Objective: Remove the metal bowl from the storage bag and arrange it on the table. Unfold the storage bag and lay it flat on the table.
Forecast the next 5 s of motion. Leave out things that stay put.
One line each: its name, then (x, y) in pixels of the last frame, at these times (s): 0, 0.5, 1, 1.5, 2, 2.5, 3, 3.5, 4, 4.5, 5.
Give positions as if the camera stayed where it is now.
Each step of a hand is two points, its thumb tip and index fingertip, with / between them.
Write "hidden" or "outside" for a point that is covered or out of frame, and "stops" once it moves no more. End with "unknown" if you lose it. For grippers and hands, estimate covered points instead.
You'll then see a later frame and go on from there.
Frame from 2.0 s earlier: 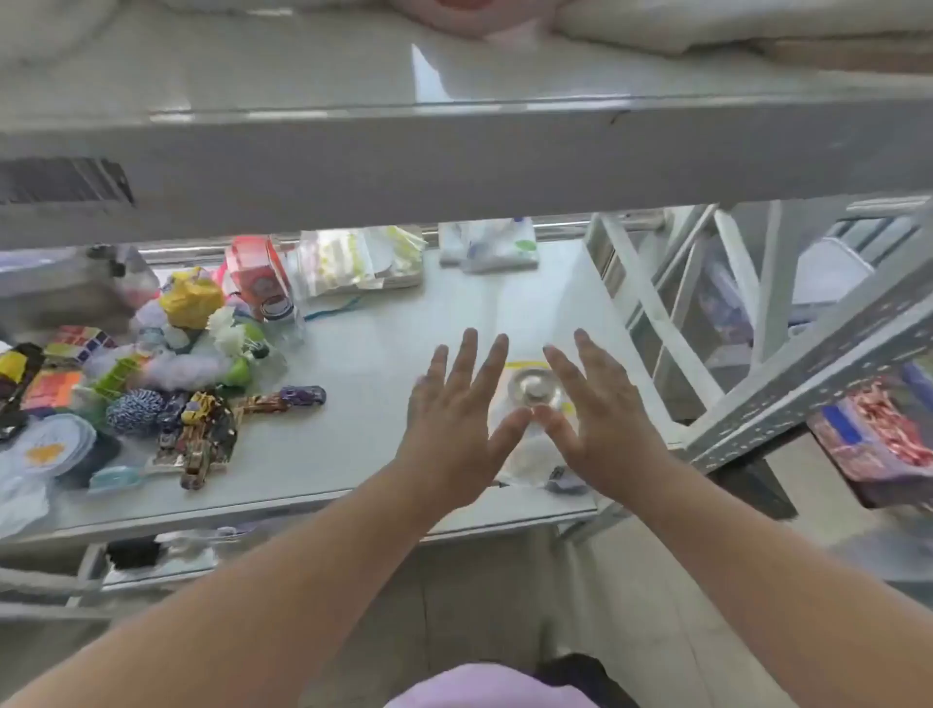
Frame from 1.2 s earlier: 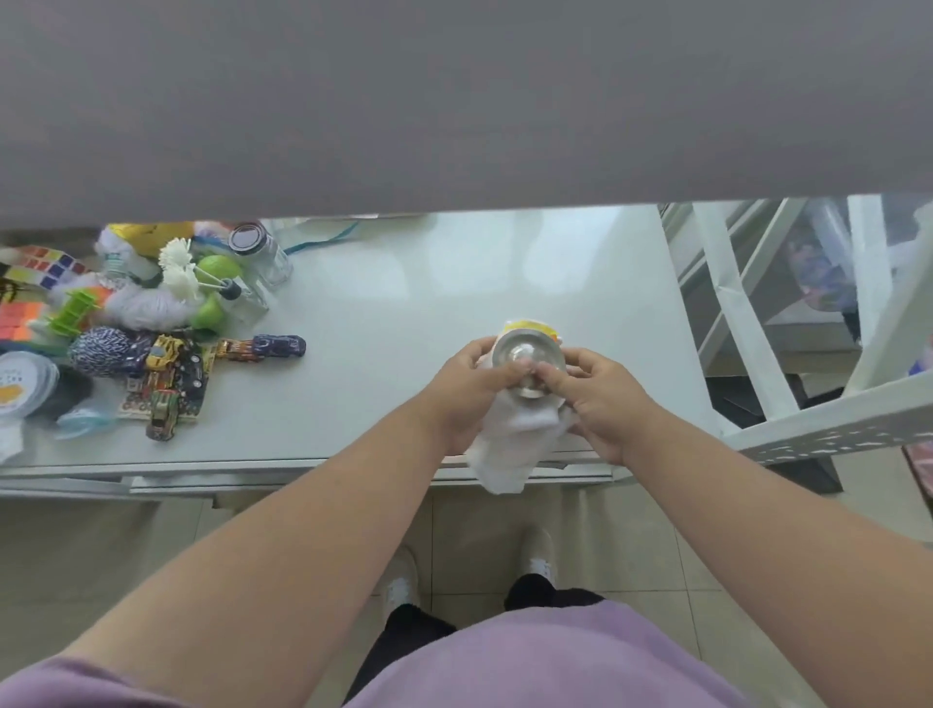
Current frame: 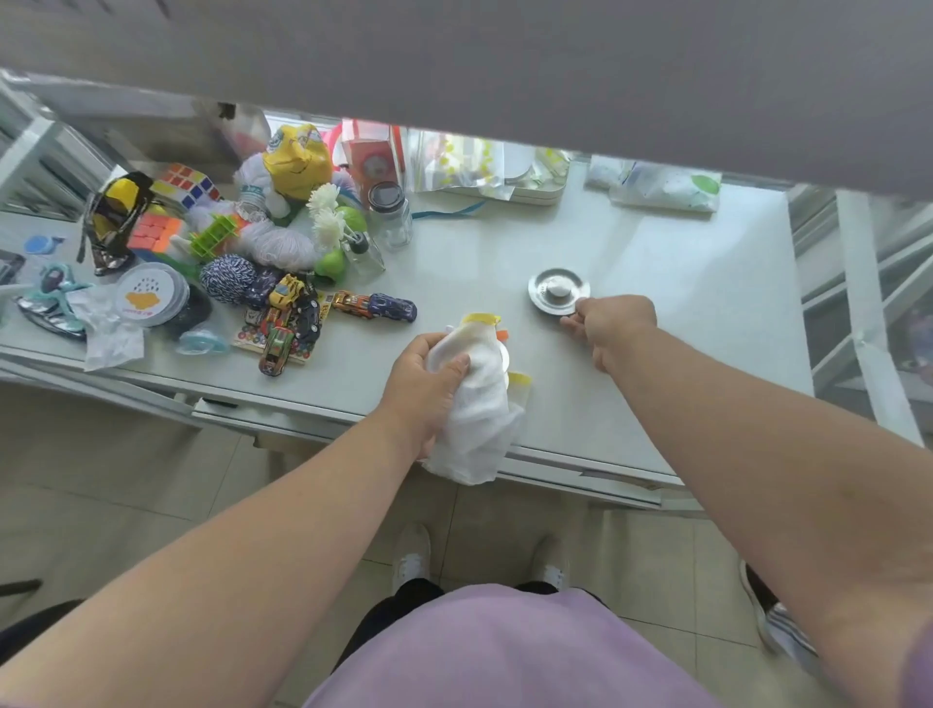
small round steel bowl: hidden (500, 365) (520, 361) (551, 353) (560, 349) (560, 341) stops
round steel bowl: hidden hidden hidden hidden hidden (446, 382) (518, 404) (520, 394) (520, 394) hidden hidden
small mesh bag with yellow trim: (475, 372) (468, 380) (474, 382) (477, 381) (440, 376) (434, 382) (435, 377) (429, 376) (420, 370) (558, 330) (675, 348)
left hand: (471, 355)/(464, 341) (461, 367)/(457, 349) (471, 369)/(455, 340) (470, 376)/(451, 340) (439, 375)/(423, 345) (427, 382)/(431, 367) (418, 388)/(432, 357) (436, 389)/(415, 342) (425, 379)/(424, 339) (545, 337)/(541, 296) (633, 364)/(615, 324)
right hand: (580, 309)/(580, 308) (508, 367)/(509, 385) (534, 360)/(525, 378) (579, 356)/(573, 369) (590, 357)/(590, 373) (473, 370)/(476, 389) (565, 410)/(564, 418) (495, 389)/(497, 398) (460, 366)/(463, 371) (588, 328)/(587, 331) (695, 337)/(685, 323)

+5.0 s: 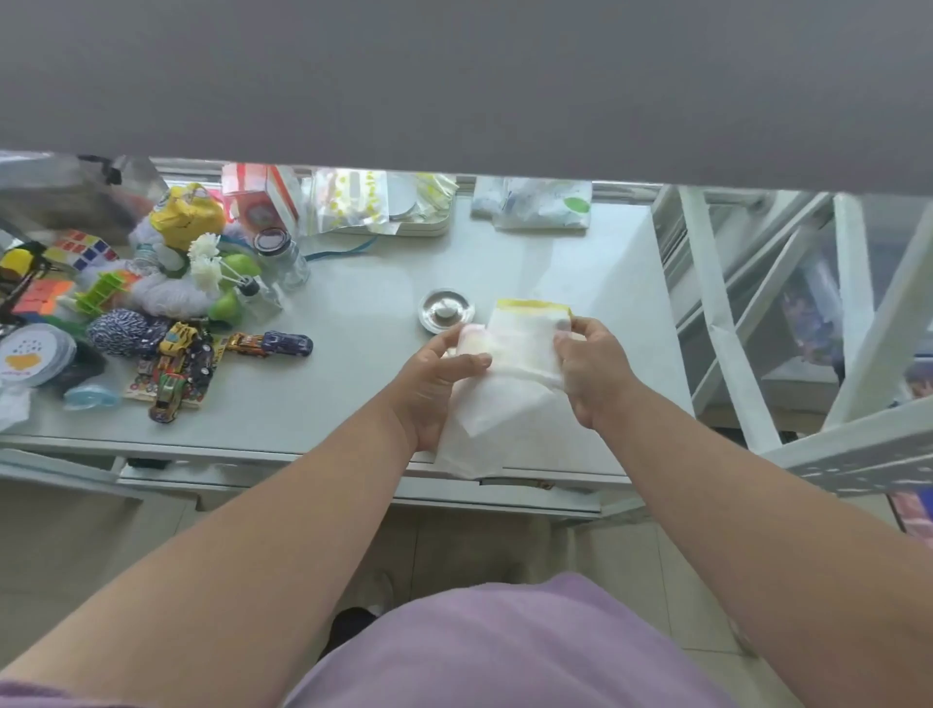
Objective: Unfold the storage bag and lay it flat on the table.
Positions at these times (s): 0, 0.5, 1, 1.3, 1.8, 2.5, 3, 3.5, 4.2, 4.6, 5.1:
small mesh bag with yellow trim: (525, 346) (538, 310) stops
small mesh bag with pink trim: hidden (436, 353) (446, 356) (481, 361) (525, 369) (571, 377) (607, 317) (620, 324) stops
large mesh bag with yellow trim: (478, 436) (467, 419) (467, 429) (483, 427) (505, 447) (514, 433) (509, 419) (510, 418) (478, 409) (511, 416) (508, 405)
mesh bag with orange trim: hidden hidden hidden hidden hidden hidden hidden (532, 341) (447, 333) (387, 403) (457, 409)
left hand: (493, 366)/(485, 333) (452, 383)/(442, 347) (459, 384)/(449, 340) (488, 376)/(483, 339) (517, 399)/(505, 333) (513, 401)/(494, 335) (488, 388)/(481, 333) (496, 390)/(481, 327) (487, 378)/(473, 331) (442, 377)/(444, 340) (480, 391)/(483, 347)
right hand: (560, 337)/(551, 326) (565, 311)/(564, 288) (578, 321)/(589, 303) (545, 344)/(538, 360) (563, 365)/(556, 366) (597, 375)/(594, 352) (640, 313)/(639, 286) (656, 307)/(657, 284) (519, 385)/(517, 382) (551, 384)/(546, 386) (548, 379)/(578, 378)

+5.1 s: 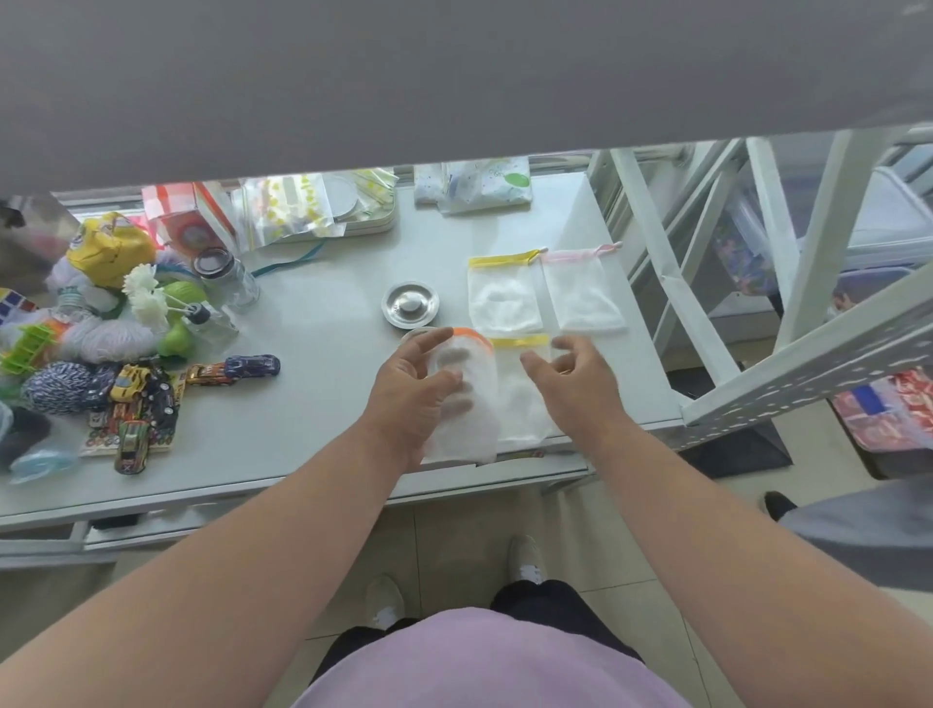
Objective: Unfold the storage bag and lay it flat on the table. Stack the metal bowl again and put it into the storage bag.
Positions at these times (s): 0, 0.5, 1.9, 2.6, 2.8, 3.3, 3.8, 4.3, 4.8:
mesh bag with orange trim: (461, 394) (602, 375) (595, 360) stops
left hand: (463, 376)/(457, 333) (569, 369)/(576, 342) (389, 321)/(392, 302) (390, 309)/(380, 285) (406, 343)/(392, 326) (383, 342)/(388, 329) (385, 335)/(378, 324) (398, 408)/(396, 394) (396, 387)/(382, 359)
right hand: (525, 352)/(551, 346) (637, 355)/(635, 327) (420, 310)/(420, 297) (413, 297)/(416, 280) (421, 344)/(426, 325) (410, 345)/(417, 338) (407, 342)/(412, 320) (417, 422)/(420, 399) (424, 395)/(430, 366)

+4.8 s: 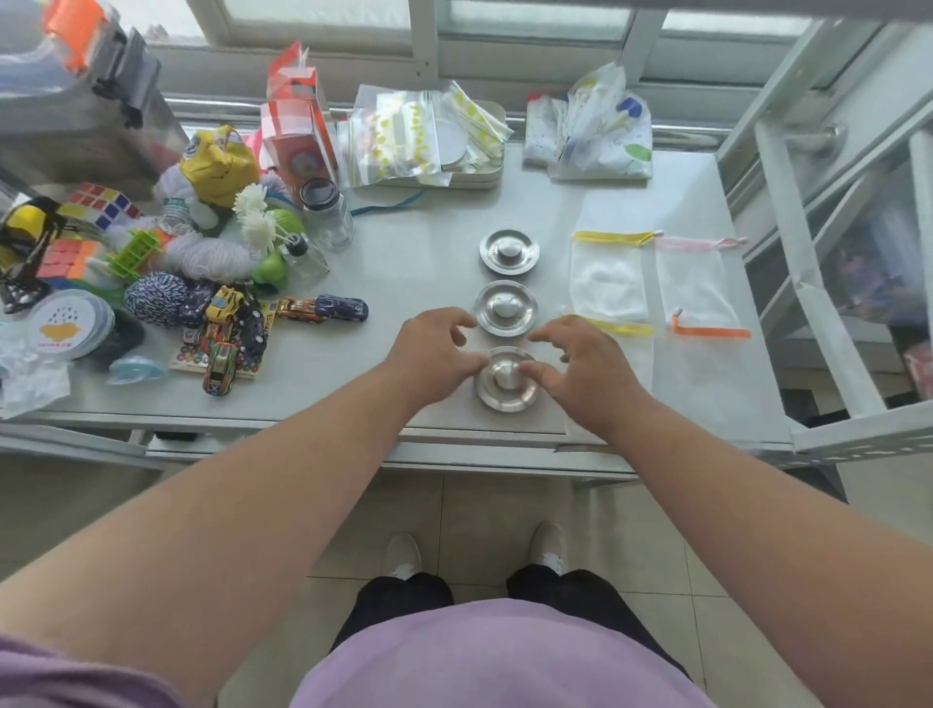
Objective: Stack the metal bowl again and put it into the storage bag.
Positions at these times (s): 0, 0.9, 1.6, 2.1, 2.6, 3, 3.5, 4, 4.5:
round steel bowl: (507, 380) (504, 378) (504, 378) (504, 378) (504, 378) (504, 378) (504, 378) (498, 372) (543, 380)
left hand: (489, 355)/(476, 324) (503, 349)/(491, 310) (528, 355)/(526, 316) (493, 310)/(480, 281) (501, 283)/(486, 256) (486, 325)/(483, 297) (488, 322)/(483, 289) (483, 383)/(484, 354) (557, 324)/(550, 295)
right hand: (519, 369)/(528, 339) (511, 357)/(500, 307) (640, 361)/(639, 325) (530, 296)/(521, 266) (517, 276)/(500, 251) (518, 330)/(514, 309) (518, 321)/(515, 304) (511, 392)/(507, 371) (618, 337)/(617, 313)

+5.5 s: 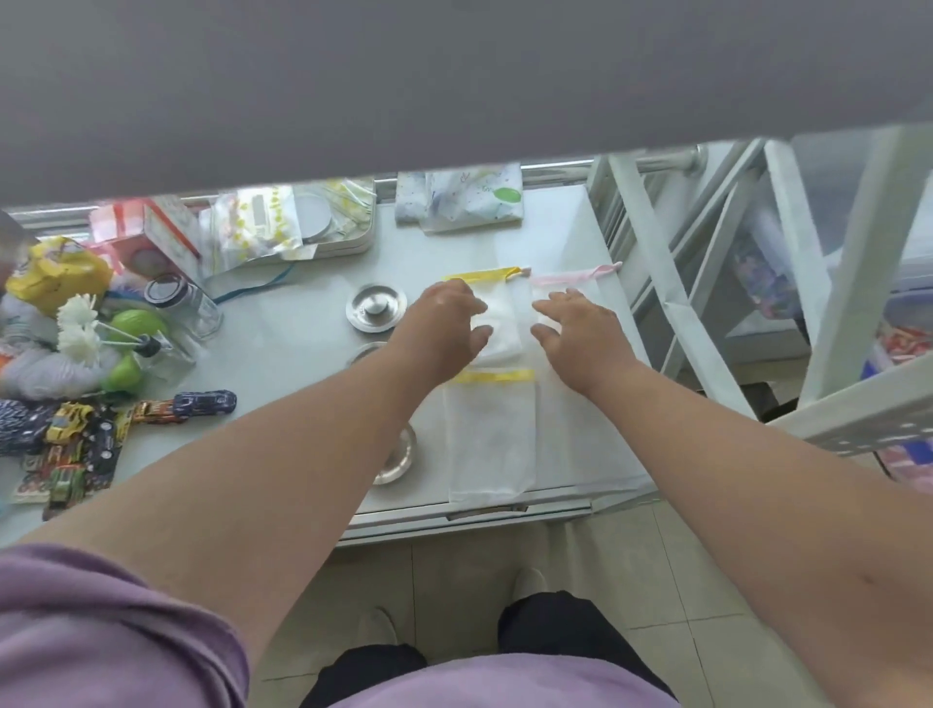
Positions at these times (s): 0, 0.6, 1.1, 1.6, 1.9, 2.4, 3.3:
large mesh bag with yellow trim: (491, 435) (491, 435) (491, 435) (491, 435) (488, 437) (497, 472) (497, 472)
mesh bag with orange trim: (586, 442) (586, 442) (586, 442) (586, 442) (586, 442) (586, 442) (599, 416)
left hand: (486, 325)/(480, 310) (559, 335)/(554, 332) (556, 328)/(544, 332) (481, 394)/(482, 370) (471, 403)/(467, 389) (562, 428)/(563, 396) (585, 435)/(569, 392)
right hand: (539, 325)/(537, 309) (582, 336)/(581, 338) (593, 329)/(593, 336) (514, 394)/(515, 378) (507, 385)/(507, 383) (579, 430)/(590, 396) (608, 424)/(601, 392)

